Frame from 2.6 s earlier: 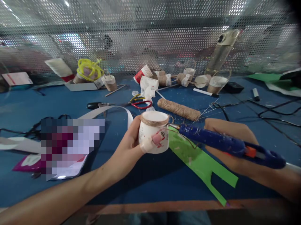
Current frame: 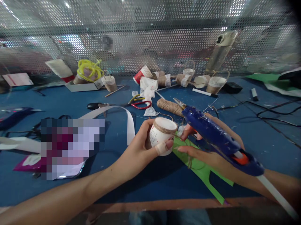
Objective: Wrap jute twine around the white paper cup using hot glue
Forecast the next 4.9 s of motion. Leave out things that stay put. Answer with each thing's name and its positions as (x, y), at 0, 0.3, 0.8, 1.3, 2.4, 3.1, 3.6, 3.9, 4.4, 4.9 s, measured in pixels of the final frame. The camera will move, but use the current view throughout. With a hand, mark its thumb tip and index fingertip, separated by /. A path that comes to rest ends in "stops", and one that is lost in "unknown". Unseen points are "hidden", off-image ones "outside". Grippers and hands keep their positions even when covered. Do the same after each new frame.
white paper cup: (162, 136) (162, 137) (161, 137) (164, 139) (166, 142) (167, 146) (184, 190) (185, 191) (184, 191) (165, 147)
blue hot glue gun: (219, 139) (216, 139) (216, 140) (214, 125) (212, 126) (209, 118) (190, 111) (187, 115) (185, 117) (205, 114)
jute twine strand: (176, 135) (176, 134) (176, 134) (178, 135) (182, 135) (183, 136) (198, 196) (201, 192) (200, 192) (183, 133)
left hand: (176, 141)/(166, 127) (174, 140)/(165, 127) (173, 139)/(166, 127) (175, 143)/(169, 128) (176, 147)/(172, 129) (177, 149)/(176, 133) outside/(206, 168) outside/(205, 181) outside/(203, 180) (164, 134)/(178, 135)
right hand: (180, 150)/(187, 131) (184, 141)/(189, 133) (187, 139)/(190, 135) (179, 139)/(190, 139) (179, 135)/(186, 136) (185, 121)/(189, 123) (190, 125)/(192, 116) (190, 130)/(188, 119) (191, 130)/(187, 122) (188, 125)/(192, 124)

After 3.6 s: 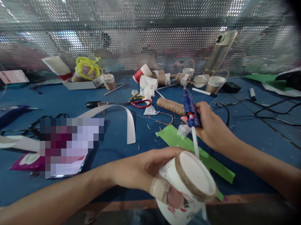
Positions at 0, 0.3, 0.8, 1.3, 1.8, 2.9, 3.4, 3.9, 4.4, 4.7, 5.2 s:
white paper cup: (185, 187) (186, 188) (186, 188) (166, 145) (158, 132) (156, 130) stops
blue hot glue gun: (190, 109) (187, 114) (185, 116) (206, 113) (230, 132) (225, 148) (226, 152) (226, 148) (225, 154) (226, 150) (227, 146)
jute twine strand: (200, 193) (202, 189) (202, 188) (184, 131) (173, 122) (171, 122) stops
left hand: outside/(206, 165) outside/(205, 178) outside/(204, 177) (166, 132)/(179, 133) (163, 135)/(167, 120) (165, 142)/(160, 117) (167, 144)/(160, 118) (161, 140)/(162, 117) (166, 143)/(160, 117) (165, 138)/(162, 116) (157, 137)/(156, 113)
right hand: (190, 123)/(192, 114) (190, 129)/(188, 117) (191, 129)/(187, 120) (189, 123)/(192, 122) (196, 132)/(203, 135) (200, 144)/(215, 151) (201, 145)/(218, 149) (201, 143)/(218, 148) (203, 147)/(219, 150) (203, 144)/(219, 149) (200, 141)/(214, 146)

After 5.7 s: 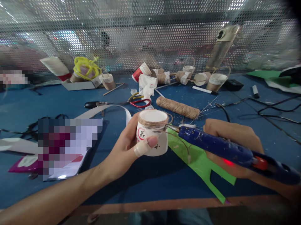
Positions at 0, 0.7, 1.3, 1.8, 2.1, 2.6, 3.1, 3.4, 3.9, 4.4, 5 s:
white paper cup: (152, 133) (152, 133) (156, 133) (159, 133) (160, 134) (160, 134) (162, 137) (164, 138) (165, 142) (166, 144) (158, 139)
blue hot glue gun: (228, 151) (226, 144) (237, 128) (220, 136) (218, 141) (219, 141) (218, 123) (215, 122) (215, 123) (211, 127) (217, 134)
jute twine strand: (169, 122) (169, 122) (171, 128) (174, 131) (175, 133) (176, 133) (177, 133) (179, 134) (182, 135) (181, 136) (174, 130)
left hand: (155, 137)/(157, 116) (153, 136)/(158, 116) (167, 138)/(160, 118) (172, 141)/(162, 117) (172, 139)/(162, 117) (172, 139)/(163, 120) (174, 143)/(165, 121) (177, 145)/(169, 125) (174, 148)/(172, 125) (178, 150)/(176, 130) (162, 132)/(171, 122)
right hand: (202, 144)/(220, 150) (200, 144)/(215, 147) (197, 136)/(199, 133) (184, 143)/(190, 136) (186, 138)/(194, 134) (189, 136)/(197, 135) (183, 132)/(193, 135) (180, 132)/(193, 137) (180, 136)/(194, 138) (180, 138)/(190, 136) (183, 143)/(190, 139)

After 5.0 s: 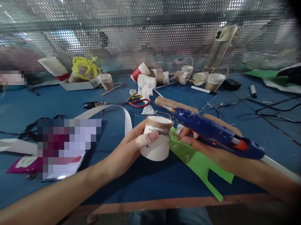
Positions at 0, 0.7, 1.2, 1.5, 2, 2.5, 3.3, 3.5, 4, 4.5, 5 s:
white paper cup: (156, 139) (151, 132) (151, 129) (151, 129) (151, 131) (150, 130) (149, 132) (149, 132) (149, 133) (151, 134) (157, 136)
blue hot glue gun: (214, 133) (224, 149) (221, 153) (223, 157) (225, 155) (223, 153) (224, 146) (223, 143) (225, 150) (228, 133) (219, 135)
jute twine strand: (172, 129) (167, 122) (166, 122) (167, 122) (167, 123) (167, 122) (167, 121) (166, 121) (167, 122) (168, 125) (173, 131)
left hand: (160, 131)/(169, 122) (148, 128)/(160, 114) (155, 134)/(154, 115) (160, 136)/(153, 116) (156, 136)/(155, 118) (154, 135)/(153, 116) (149, 131)/(155, 114) (149, 132)/(155, 114) (153, 135)/(159, 118) (154, 136)/(160, 118) (168, 137)/(165, 125)
right hand: (181, 142)/(188, 138) (194, 149)/(206, 153) (200, 145)/(213, 151) (200, 144)/(215, 152) (204, 145)/(220, 151) (202, 144)/(219, 150) (198, 142)/(215, 148) (199, 138)/(214, 147) (199, 143)/(218, 149) (199, 132)/(208, 139) (182, 146)/(190, 133)

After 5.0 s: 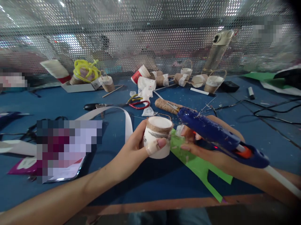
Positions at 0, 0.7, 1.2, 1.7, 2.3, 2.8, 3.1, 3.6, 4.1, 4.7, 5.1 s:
white paper cup: (158, 137) (157, 138) (158, 139) (160, 141) (164, 147) (166, 146) (165, 144) (163, 143) (160, 141) (158, 136) (156, 133)
blue hot glue gun: (218, 136) (223, 135) (219, 132) (217, 127) (214, 129) (213, 128) (211, 129) (211, 138) (214, 139) (220, 142) (231, 139)
jute twine strand: (173, 132) (177, 133) (178, 134) (178, 134) (181, 135) (181, 133) (180, 132) (178, 133) (175, 131) (172, 127) (171, 125)
left hand: (168, 138)/(165, 126) (166, 137)/(165, 126) (167, 138)/(167, 127) (167, 141)/(170, 128) (168, 147)/(175, 131) (168, 144)/(176, 130) (163, 134)/(171, 128) (169, 139)/(170, 128) (162, 131)/(169, 125) (163, 135)/(166, 122) (164, 138)/(163, 122)
right hand: (181, 147)/(190, 134) (189, 136)/(197, 134) (186, 133)/(197, 133) (186, 133)/(194, 130) (183, 137)/(193, 134) (181, 135)/(192, 134) (180, 134)/(191, 135) (180, 142)/(187, 137) (184, 138)/(190, 136) (185, 149)/(188, 145) (193, 137)/(207, 142)

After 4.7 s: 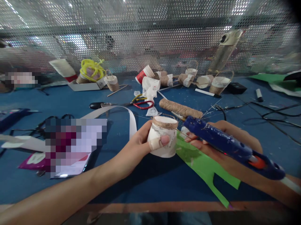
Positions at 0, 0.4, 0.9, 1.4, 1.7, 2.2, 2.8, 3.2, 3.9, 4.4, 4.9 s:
white paper cup: (163, 137) (162, 133) (158, 130) (159, 131) (159, 132) (158, 133) (157, 133) (157, 133) (157, 136) (157, 138) (157, 139)
blue hot glue gun: (228, 145) (241, 142) (234, 144) (230, 150) (230, 152) (232, 156) (232, 155) (232, 159) (230, 152) (235, 154) (229, 143)
jute twine strand: (178, 128) (177, 126) (172, 120) (174, 121) (174, 122) (174, 122) (173, 123) stops
left hand: (169, 136)/(171, 123) (170, 139)/(168, 122) (161, 130)/(165, 115) (161, 135)/(164, 118) (161, 135)/(164, 118) (160, 135)/(165, 120) (160, 137)/(163, 119) (164, 140)/(164, 122) (161, 138)/(165, 122) (158, 141)/(163, 124) (158, 143)/(165, 124)
right hand: (190, 151)/(194, 147) (199, 139)/(215, 145) (202, 141)/(214, 148) (200, 145)/(218, 151) (203, 145)/(221, 151) (206, 146)/(224, 152) (207, 146)/(225, 152) (208, 148)/(227, 154) (207, 143)/(223, 151) (207, 145)/(229, 154) (205, 139)/(221, 149)

